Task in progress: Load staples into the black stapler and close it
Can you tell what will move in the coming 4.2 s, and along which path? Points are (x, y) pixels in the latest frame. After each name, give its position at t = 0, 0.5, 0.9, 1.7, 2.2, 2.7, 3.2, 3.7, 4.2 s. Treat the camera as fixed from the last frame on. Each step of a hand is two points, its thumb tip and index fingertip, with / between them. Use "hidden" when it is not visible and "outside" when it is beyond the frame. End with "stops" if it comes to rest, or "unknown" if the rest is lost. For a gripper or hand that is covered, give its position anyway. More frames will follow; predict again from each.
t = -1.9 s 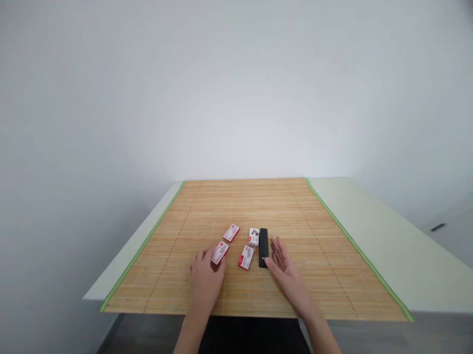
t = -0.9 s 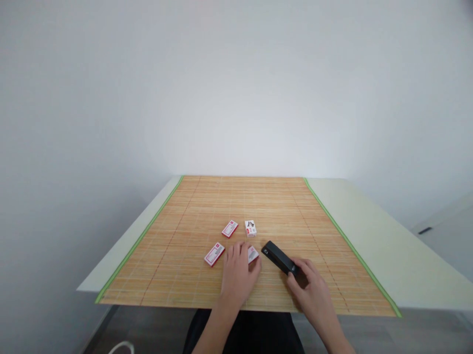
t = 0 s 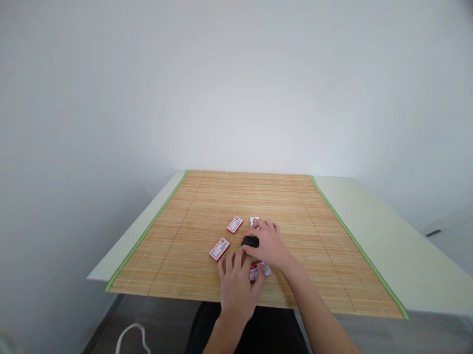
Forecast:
black stapler: (257, 244) (257, 245) (259, 241) (273, 244) stops
left hand: (260, 267)/(258, 254) (257, 269)/(257, 253) (256, 270)/(256, 248) (252, 281)/(252, 265) (253, 282)/(255, 261) (247, 278)/(247, 265) (247, 264)/(248, 246) stops
right hand: (245, 247)/(245, 241) (250, 249)/(248, 241) (258, 238)/(256, 232) (293, 268)/(286, 265) (283, 270)/(279, 267) (271, 278)/(266, 262) (262, 256)/(259, 244) (253, 245)/(253, 243) (249, 241)/(250, 243)

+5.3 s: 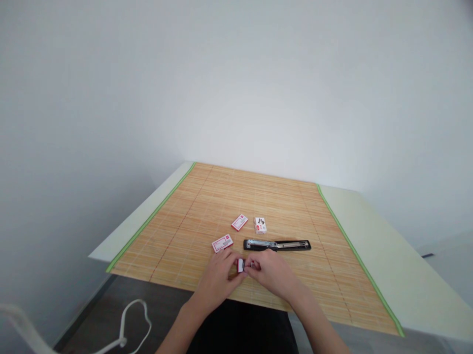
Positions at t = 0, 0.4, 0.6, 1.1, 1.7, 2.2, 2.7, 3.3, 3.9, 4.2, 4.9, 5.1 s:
black stapler: (276, 246) (276, 246) (276, 246) (276, 246) (276, 246) (277, 244) (271, 242) (261, 243) (274, 248) (276, 253) (278, 258) (278, 258)
left hand: (243, 273)/(245, 265) (245, 272)/(245, 263) (245, 273)/(246, 265) (245, 274)/(248, 260) (255, 264)/(256, 248) (255, 263)/(256, 249) (254, 262)/(255, 250) (253, 263)/(255, 250) (253, 271)/(252, 258) (261, 278)/(257, 255) (259, 274)/(263, 248) (260, 275)/(257, 254)
right hand: (249, 269)/(248, 272) (250, 272)/(245, 268) (247, 273)/(243, 272) (278, 278)/(273, 266) (293, 258)/(290, 244) (306, 251)/(300, 236) (289, 241)/(287, 233) (262, 245)/(256, 237) (273, 249)/(270, 242) (274, 252)/(273, 250) (278, 257)/(276, 256) (279, 257)/(277, 256)

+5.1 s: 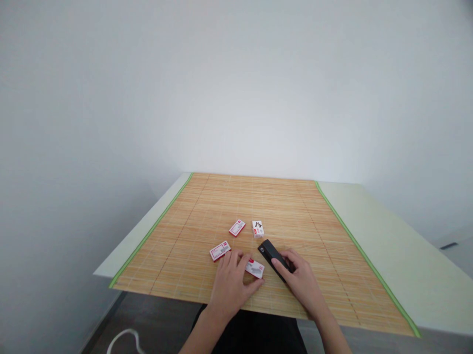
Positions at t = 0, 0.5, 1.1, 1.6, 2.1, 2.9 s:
red and white staple box: (254, 267) (234, 265) (241, 248) (199, 239) (197, 242) (197, 242)
red and white staple box: (220, 251) (224, 248) hidden hidden (185, 240) hidden
red and white staple box: (237, 227) (237, 227) (237, 227) (194, 222) stops
small white box with black picture: (258, 229) (258, 229) (258, 229) (258, 229) (249, 226) (206, 225)
left hand: (258, 280)/(254, 259) (237, 267)/(231, 261) (246, 246)/(249, 230) (203, 236)/(201, 224) (251, 233)/(257, 226) (195, 225)/(193, 216)
right hand: (275, 260)/(275, 259) (276, 261)/(274, 260) (276, 261)/(274, 260) (276, 261)/(274, 260) (279, 261)/(278, 262) (276, 289)/(272, 267)

